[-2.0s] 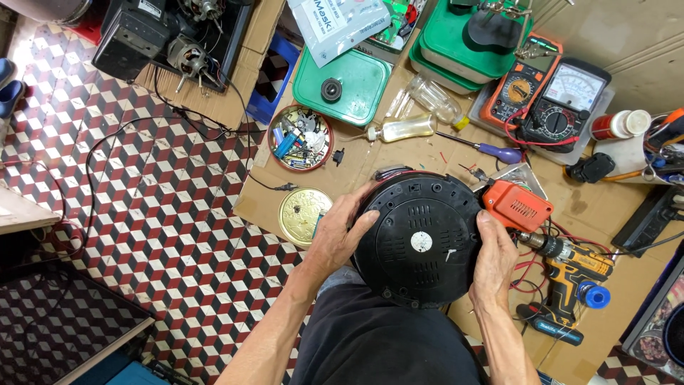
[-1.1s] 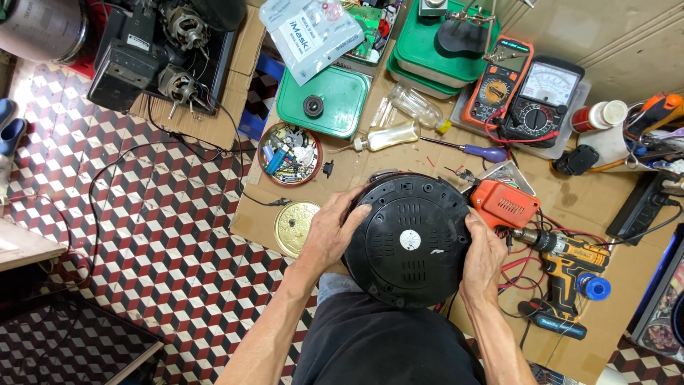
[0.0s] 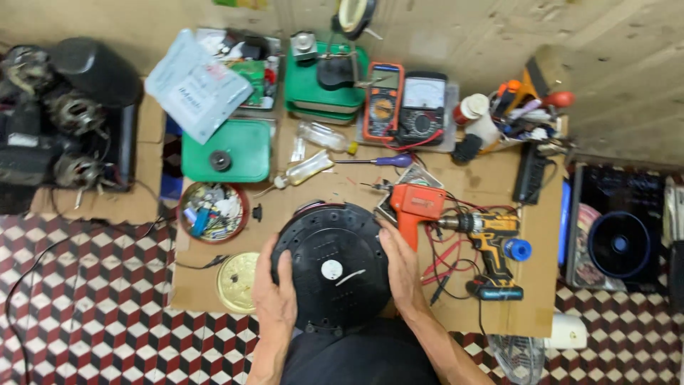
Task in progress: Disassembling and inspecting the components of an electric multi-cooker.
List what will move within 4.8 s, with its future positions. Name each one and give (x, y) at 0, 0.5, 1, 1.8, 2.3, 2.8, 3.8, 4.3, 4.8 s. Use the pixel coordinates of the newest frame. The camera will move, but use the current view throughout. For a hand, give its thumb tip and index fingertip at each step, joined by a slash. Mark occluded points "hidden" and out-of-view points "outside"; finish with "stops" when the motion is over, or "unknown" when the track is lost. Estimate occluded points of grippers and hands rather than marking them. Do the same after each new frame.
red and black multi-cooker: (330, 266) (322, 268) (316, 269) (326, 270) (347, 242) (330, 249) (337, 240) (328, 251) (326, 253)
orange soldering gun: (416, 205) (416, 205) (416, 205) (416, 205) (416, 205) (416, 205) (416, 205) (442, 203) (519, 194)
left hand: (290, 256)/(280, 236) (270, 260)/(260, 243) (256, 272)/(251, 254) (287, 273)/(265, 253) (333, 300)/(282, 242) (309, 287)/(277, 238) (295, 275)/(269, 256) (278, 288)/(264, 272) (266, 275)/(269, 257)
right hand: (391, 234)/(383, 222) (463, 270)/(459, 267) (431, 279)/(427, 274) (386, 244)/(378, 227) (416, 249)/(408, 237) (377, 312)/(413, 267) (465, 252)/(473, 239) (436, 242)/(425, 244) (504, 212)/(493, 219)

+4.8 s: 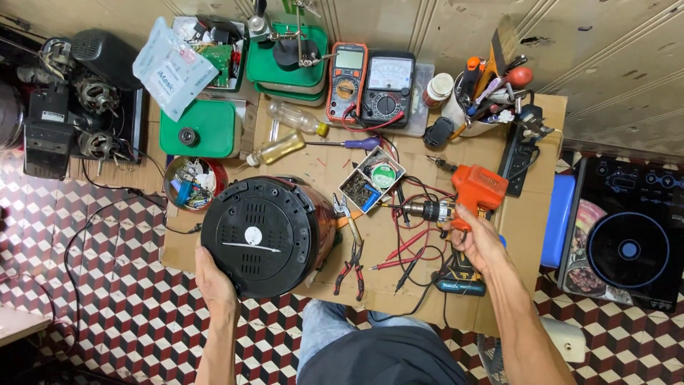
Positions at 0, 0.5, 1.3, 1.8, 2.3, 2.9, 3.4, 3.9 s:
red and black multi-cooker: (267, 236) (255, 238) (257, 238) (256, 236) (257, 235) (254, 236) (252, 238) (249, 232)
white box of screws and small parts: (372, 180) (372, 180) (384, 165) (397, 149) (372, 162) stops
yellow and black cordless drill: (454, 219) (454, 219) (454, 219) (454, 219) (454, 219) (454, 219) (454, 219) (442, 227)
left hand: (198, 250)/(214, 236) (179, 257)/(201, 252) (184, 259)/(206, 253) (184, 256)/(204, 251) (186, 254)/(201, 249) (183, 255)/(200, 245) (183, 257)/(196, 244) (180, 250)/(196, 241)
right hand: (461, 207)/(453, 215) (464, 205)/(459, 215) (396, 181)/(390, 194) (404, 170)/(394, 184) (371, 198)/(372, 194) (391, 291)/(390, 285) (438, 270)/(439, 262) (426, 264)/(446, 252)

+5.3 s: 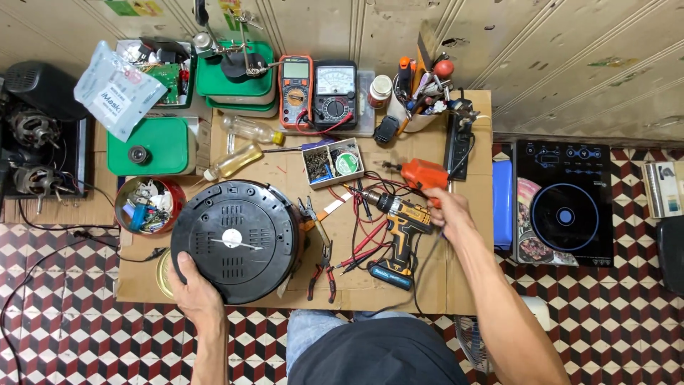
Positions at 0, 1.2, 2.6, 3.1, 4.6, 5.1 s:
orange soldering gun: (424, 176) (469, 203) (468, 217) stops
orange-handled side cutters: (346, 194) (346, 194) (346, 194) (346, 194) hidden (341, 208)
left hand: (181, 255)/(178, 249) (183, 252)/(176, 247) (194, 256)/(178, 244) (261, 260)/(258, 241) (251, 248)/(244, 241) (253, 247)/(247, 238)
right hand: (428, 195)/(428, 196) (461, 206)/(461, 210) (254, 258)/(257, 245) (266, 252)/(268, 245) (340, 196)/(345, 186) (338, 213)/(343, 215)

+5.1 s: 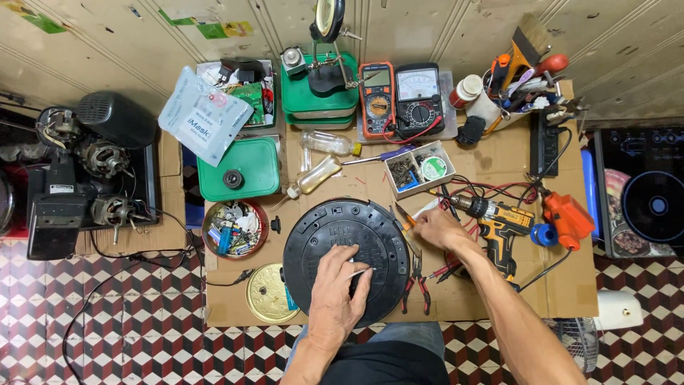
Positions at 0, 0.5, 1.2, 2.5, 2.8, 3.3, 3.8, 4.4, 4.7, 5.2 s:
red and black multi-cooker: (346, 262) (346, 269) (346, 270) (346, 269) (345, 270) (359, 267) (362, 271) (377, 263) (379, 266) (373, 272)
orange-handled side cutters: (411, 221) (418, 287) (382, 328) (373, 320) (435, 301) (456, 264) hidden hidden hidden hidden
left hand: (368, 275)/(363, 266) (366, 284)/(363, 275) (359, 289)/(358, 279) (355, 287)/(355, 279) (348, 274)/(345, 267) (380, 219)/(371, 228) (289, 283)/(294, 268) (268, 301)/(263, 300) (260, 306)/(255, 297) (307, 289)/(310, 280)
right hand: (417, 228)/(420, 229) (422, 287)/(401, 285) (383, 321)/(370, 331) (363, 309)/(365, 329) (432, 287)/(427, 308) (445, 266)/(469, 258) (417, 257)/(429, 240) (425, 253)/(437, 239) (427, 257)/(435, 242) (419, 268)/(433, 249)

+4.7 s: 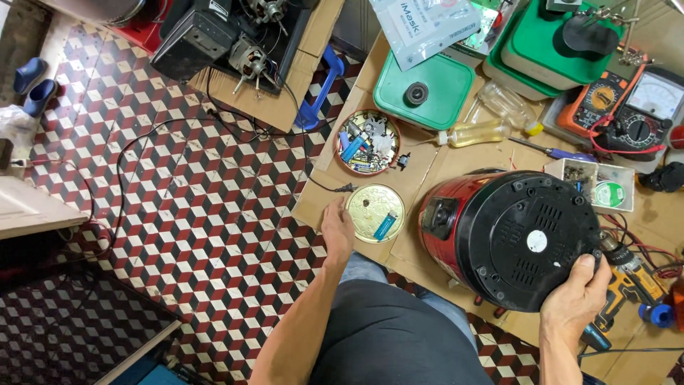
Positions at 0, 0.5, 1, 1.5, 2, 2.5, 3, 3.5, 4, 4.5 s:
red and black multi-cooker: (510, 238) (507, 242) (508, 245) (509, 243) (509, 241) (509, 242) (510, 240) (497, 247) (515, 272) (567, 323)
teal lighter: (385, 226) (388, 222) (391, 219) (378, 218) (375, 202) stops
blue lighter: (352, 148) (352, 148) (352, 148) (352, 148) (352, 148) (358, 140) (351, 126) (370, 130) stops
left hand: (344, 210)/(341, 200) (400, 219)/(400, 213) (391, 231)/(388, 223) (380, 227)/(369, 220) (374, 176)/(370, 173) (363, 159)/(356, 151) (348, 136)/(341, 128) (420, 170)/(413, 167) (473, 188)/(470, 202) (577, 321)/(560, 265)
right hand: (589, 259)/(594, 248) (581, 265)/(594, 254) (582, 270)/(591, 261) (582, 268)/(589, 257) (581, 266)/(587, 258) (580, 265)/(589, 259) (582, 266)/(593, 259) (568, 272)/(579, 266) (584, 320)/(556, 303) (545, 317)/(515, 297)

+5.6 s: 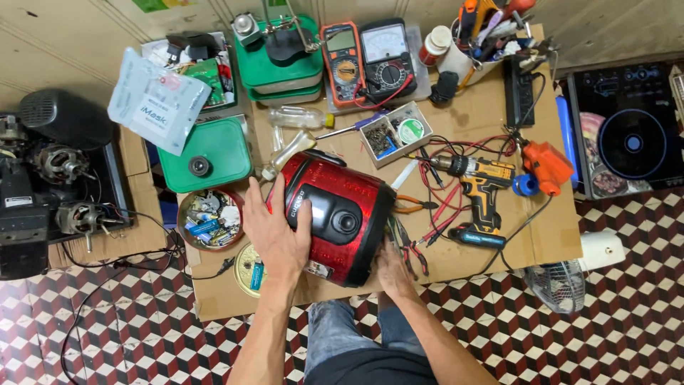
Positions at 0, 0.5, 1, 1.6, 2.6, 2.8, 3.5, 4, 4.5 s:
white box of screws and small parts: (395, 134) (395, 134) (395, 134) (395, 134) (396, 136) (390, 137) (484, 105) (483, 97) (483, 97)
yellow and black cordless drill: (483, 183) (483, 183) (490, 182) (503, 161) (493, 155) stops
red and black needle-nose pliers: (413, 255) (431, 261) (432, 252) stops
green and silver utility knife: (397, 232) (429, 238) (426, 231) stops
purple-handled screwdriver: (361, 124) (361, 124) (361, 124) (361, 124) (361, 124) (361, 124) (361, 124) (363, 119) (407, 164)
left hand: (308, 204)/(279, 175) (305, 180)/(291, 160) (300, 223)/(281, 195) (300, 223)/(275, 196) (347, 234)/(286, 222) (348, 232)/(286, 218) (353, 210)/(333, 184) (347, 219)/(328, 194) (343, 221)/(325, 198)
right hand: (382, 255)/(383, 229) (449, 251)/(447, 233) (464, 245)/(473, 219) (494, 229)/(498, 203) (407, 154)/(403, 165) (396, 145)/(392, 160) (492, 123)/(482, 128) (384, 129)/(374, 114) (418, 172)/(424, 163)

